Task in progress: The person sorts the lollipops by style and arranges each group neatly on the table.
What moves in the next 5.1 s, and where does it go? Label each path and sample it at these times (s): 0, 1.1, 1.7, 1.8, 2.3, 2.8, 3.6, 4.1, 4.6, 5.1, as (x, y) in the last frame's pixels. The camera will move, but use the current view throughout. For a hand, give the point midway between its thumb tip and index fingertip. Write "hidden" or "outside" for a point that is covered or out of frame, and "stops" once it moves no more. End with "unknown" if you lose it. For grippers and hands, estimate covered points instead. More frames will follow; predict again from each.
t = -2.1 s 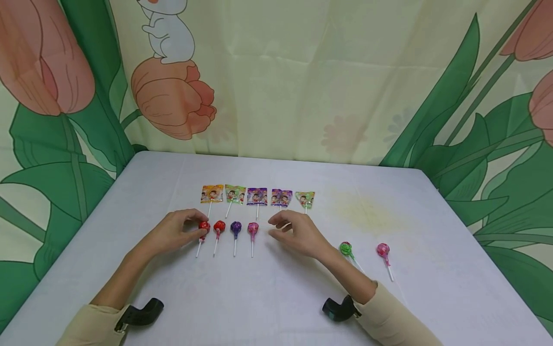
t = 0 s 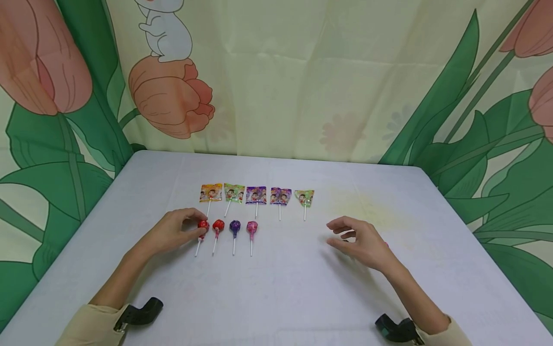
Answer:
green round lollipop: hidden (346, 249) (345, 247) (344, 245) (337, 238) (327, 233) (304, 227) (289, 226) (275, 228) (268, 230)
right hand: (332, 236) (345, 248) (344, 245) (343, 243) (337, 237) (327, 232) (304, 226) (288, 225) (275, 227) (269, 228)

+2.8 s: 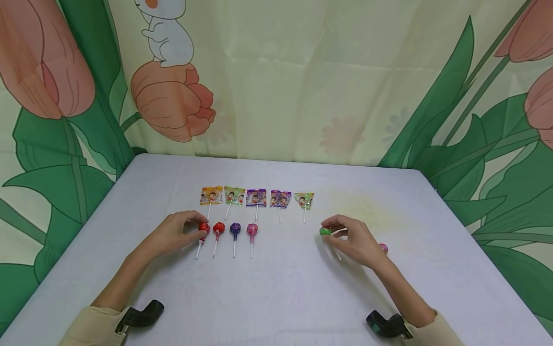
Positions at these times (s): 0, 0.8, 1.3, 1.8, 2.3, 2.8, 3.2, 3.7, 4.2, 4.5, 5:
green round lollipop: (327, 235) (304, 229) (289, 228) (275, 230) (268, 232) stops
right hand: (327, 233) (304, 228) (288, 227) (275, 229) (269, 230) (268, 230) (273, 229) (288, 233) (305, 235) (313, 236) (323, 239)

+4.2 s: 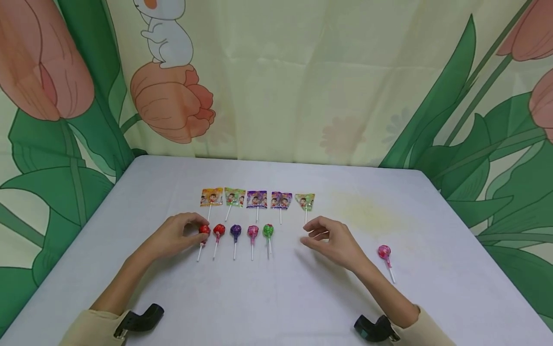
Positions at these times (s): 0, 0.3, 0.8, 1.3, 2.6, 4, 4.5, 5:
pink round lollipop: (385, 255) (385, 255) (385, 255) (385, 255) (385, 255) (377, 248) (358, 241) (335, 237)
right hand: (306, 237) (314, 238) (325, 241) (341, 242) (381, 242) (376, 247) (358, 239) (335, 235)

